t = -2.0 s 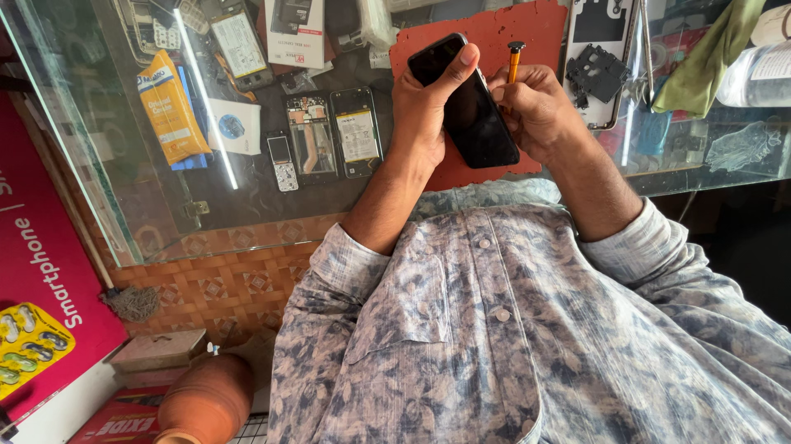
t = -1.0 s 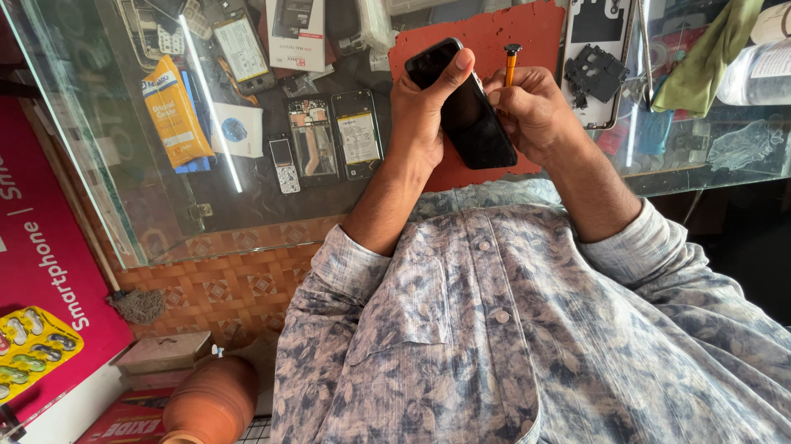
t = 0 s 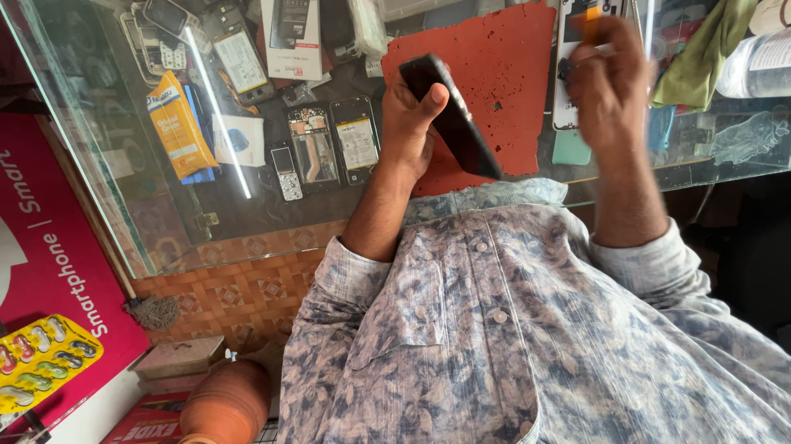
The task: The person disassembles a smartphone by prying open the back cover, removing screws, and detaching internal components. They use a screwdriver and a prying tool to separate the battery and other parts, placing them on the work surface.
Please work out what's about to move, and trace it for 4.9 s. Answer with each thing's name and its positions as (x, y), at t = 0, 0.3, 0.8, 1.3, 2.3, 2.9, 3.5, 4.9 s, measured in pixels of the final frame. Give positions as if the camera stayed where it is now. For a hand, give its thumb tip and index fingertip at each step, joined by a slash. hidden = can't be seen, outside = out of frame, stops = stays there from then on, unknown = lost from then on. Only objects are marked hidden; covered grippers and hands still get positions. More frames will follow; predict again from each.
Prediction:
black smartphone with exposed battery: (452, 117) (431, 121) (433, 113) (429, 106) (425, 102) (427, 107) (422, 107) (458, 116)
orange screwdriver: (592, 27) (638, 44) (646, 57) stops
left hand: (444, 88)/(441, 69) (394, 75)/(439, 39) (367, 67)/(430, 27) (356, 69)/(415, 30) (352, 70)/(400, 26) (368, 74)/(425, 35) (351, 74)/(407, 31) (458, 102)/(451, 62)
right hand: (584, 59)/(579, 39) (642, 72)/(640, 63) (648, 62)/(647, 45) (474, 165)/(475, 165) (502, 145)/(480, 162) (478, 118)/(483, 109) (487, 101)/(496, 104) (478, 103)/(476, 91)

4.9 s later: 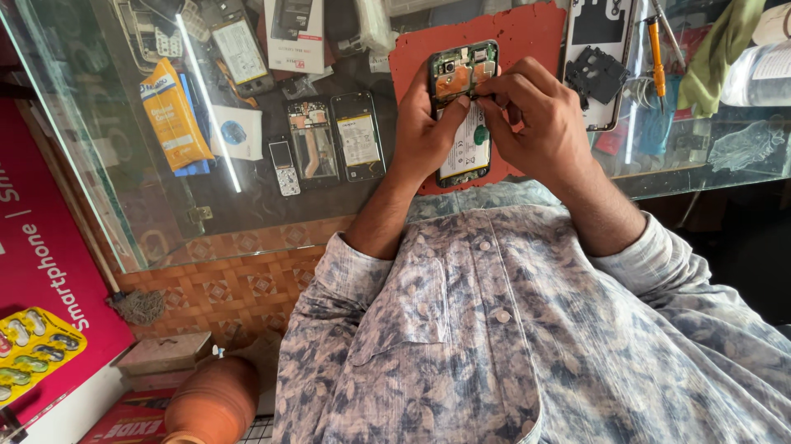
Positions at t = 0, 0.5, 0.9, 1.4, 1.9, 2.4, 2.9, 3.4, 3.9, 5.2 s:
black smartphone with exposed battery: (463, 113) (466, 115) (471, 119) (460, 111) (416, 100) (435, 107) (446, 116) (450, 121) (449, 121) (499, 101)
left hand: (464, 99)/(458, 59) (467, 103)/(467, 65) (470, 106)/(473, 66) (428, 76)/(460, 57) (342, 69)/(388, 49) (411, 91)/(404, 78) (441, 93)/(426, 82) (453, 99)/(433, 88) (453, 102)/(428, 90) (475, 76)/(462, 67)
right hand: (485, 101)/(484, 89) (487, 101)/(501, 93) (485, 100)/(505, 77) (495, 87)/(512, 47) (483, 138)/(494, 124) (505, 144)/(497, 127) (477, 120)/(476, 123) (481, 132)/(481, 126) (479, 133)/(480, 130) (517, 111)/(520, 112)

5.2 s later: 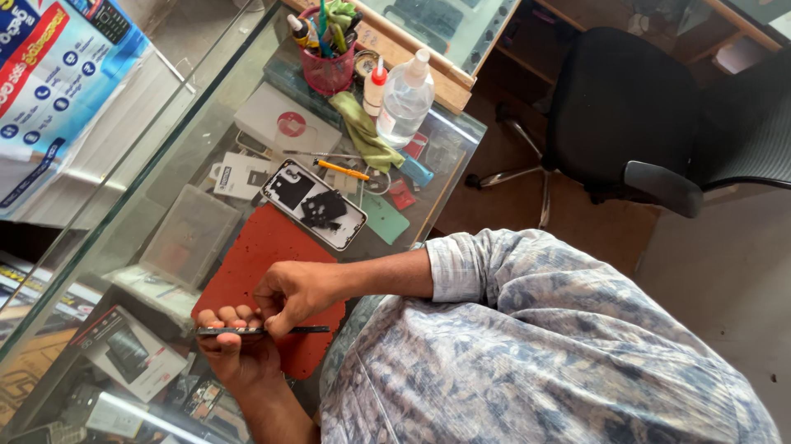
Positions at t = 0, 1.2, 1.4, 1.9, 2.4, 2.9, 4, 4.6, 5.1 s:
black smartphone with exposed battery: (262, 331) (251, 342) (248, 353) (246, 362) (247, 362) (242, 343) (250, 317) (197, 360) (241, 326)
left hand: (228, 336)/(222, 330) (236, 341)/(222, 330) (233, 352)/(219, 340) (231, 361)/(218, 352) (231, 360)/(218, 349) (216, 341)/(216, 319) (209, 340)/(213, 306) (214, 362)/(185, 320) (256, 336)/(253, 304)
right hand: (274, 330)/(282, 324) (282, 337)/(294, 331) (279, 348)/(294, 338) (274, 356)/(290, 345) (275, 354)/(289, 343) (273, 350)/(274, 334) (281, 315)/(283, 307) (279, 354)/(273, 350) (260, 335)/(253, 331)

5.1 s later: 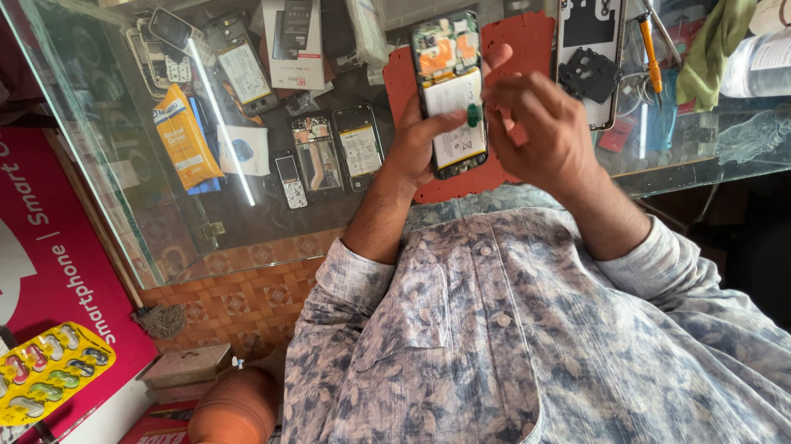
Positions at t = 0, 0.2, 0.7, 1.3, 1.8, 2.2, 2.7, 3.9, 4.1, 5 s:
black smartphone with exposed battery: (450, 95) (471, 107) (477, 116) (441, 90) (437, 92) (426, 109) (433, 107) (438, 92) (438, 91) (446, 96)
long metal prying tool: (661, 26) (661, 26) (661, 26) (661, 26) (661, 26) (661, 26) hidden (574, 106) (555, 122) (586, 46)
left hand: (461, 115)/(473, 83) (476, 131)/(479, 89) (486, 137)/(493, 101) (389, 67)/(456, 37) (389, 64)/(455, 40) (432, 116)/(419, 49) (464, 90)/(416, 80) (473, 78)/(432, 72) (472, 75)/(430, 76) (483, 86)/(439, 80)
right hand: (487, 114)/(492, 103) (491, 90)/(499, 72) (499, 90)/(499, 66) (464, 164)/(465, 151) (466, 166)/(460, 150) (684, 11)/outside outside (510, 77)/(536, 71) (500, 76)/(525, 85) (520, 57)/(545, 50)

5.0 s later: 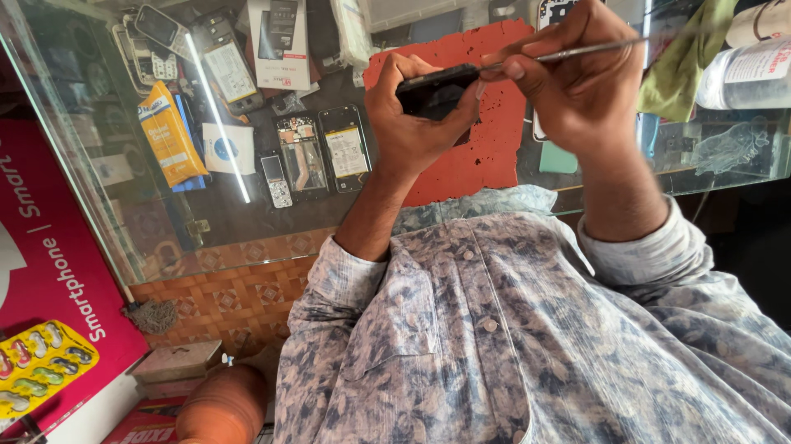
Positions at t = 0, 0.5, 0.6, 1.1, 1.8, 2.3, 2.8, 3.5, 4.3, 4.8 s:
long metal prying tool: (581, 52) (584, 47) (596, 49) (585, 53) (531, 171) (604, 84) (565, 57) (536, 52) (556, 145) (535, 179)
left hand: (477, 89)/(432, 82) (490, 108)/(443, 87) (490, 98)/(442, 82) (482, 91)/(437, 77) (483, 81)/(435, 73) (483, 80)/(449, 74) (478, 98)/(448, 85) (475, 102)/(442, 90) (484, 77)/(439, 68) (507, 90)/(444, 75)
right hand: (514, 60)/(540, 54) (508, 67)/(533, 72) (503, 72)/(533, 79) (497, 71)/(524, 69) (473, 95)/(499, 111) (492, 73)/(518, 76) (501, 78)/(523, 70) (497, 69)/(506, 69) (484, 89)/(509, 101) (474, 95)/(516, 129)

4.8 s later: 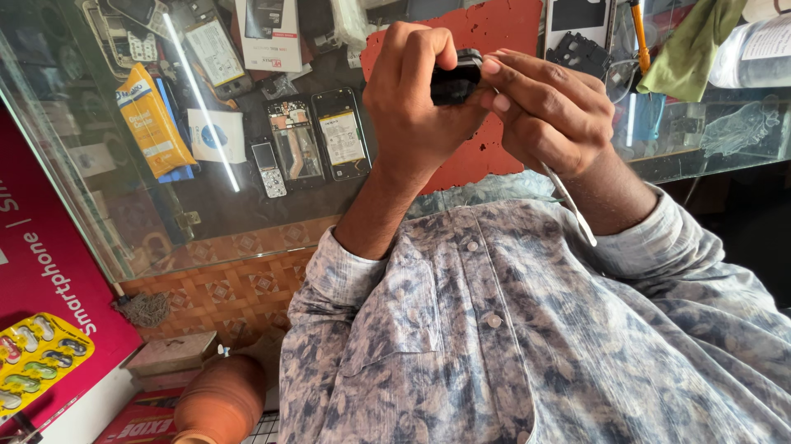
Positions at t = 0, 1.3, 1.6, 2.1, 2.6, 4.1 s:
black smartphone with exposed battery: (452, 80) (467, 95) (455, 99) (430, 102) (422, 100) (498, 139)
long metal prying tool: (549, 173) (586, 37) (585, 45) (571, 69) (540, 96) (651, 71)
left hand: (515, 75)/(448, 59) (496, 84)/(466, 69) (490, 84)/(453, 71) (446, 82)/(407, 75) (424, 66)/(396, 62) (489, 147)/(496, 103)
right hand: (480, 81)/(525, 117) (515, 71)/(529, 66) (502, 79)/(527, 79) (477, 86)/(489, 99) (468, 104)/(487, 115) (536, 120)/(566, 102)

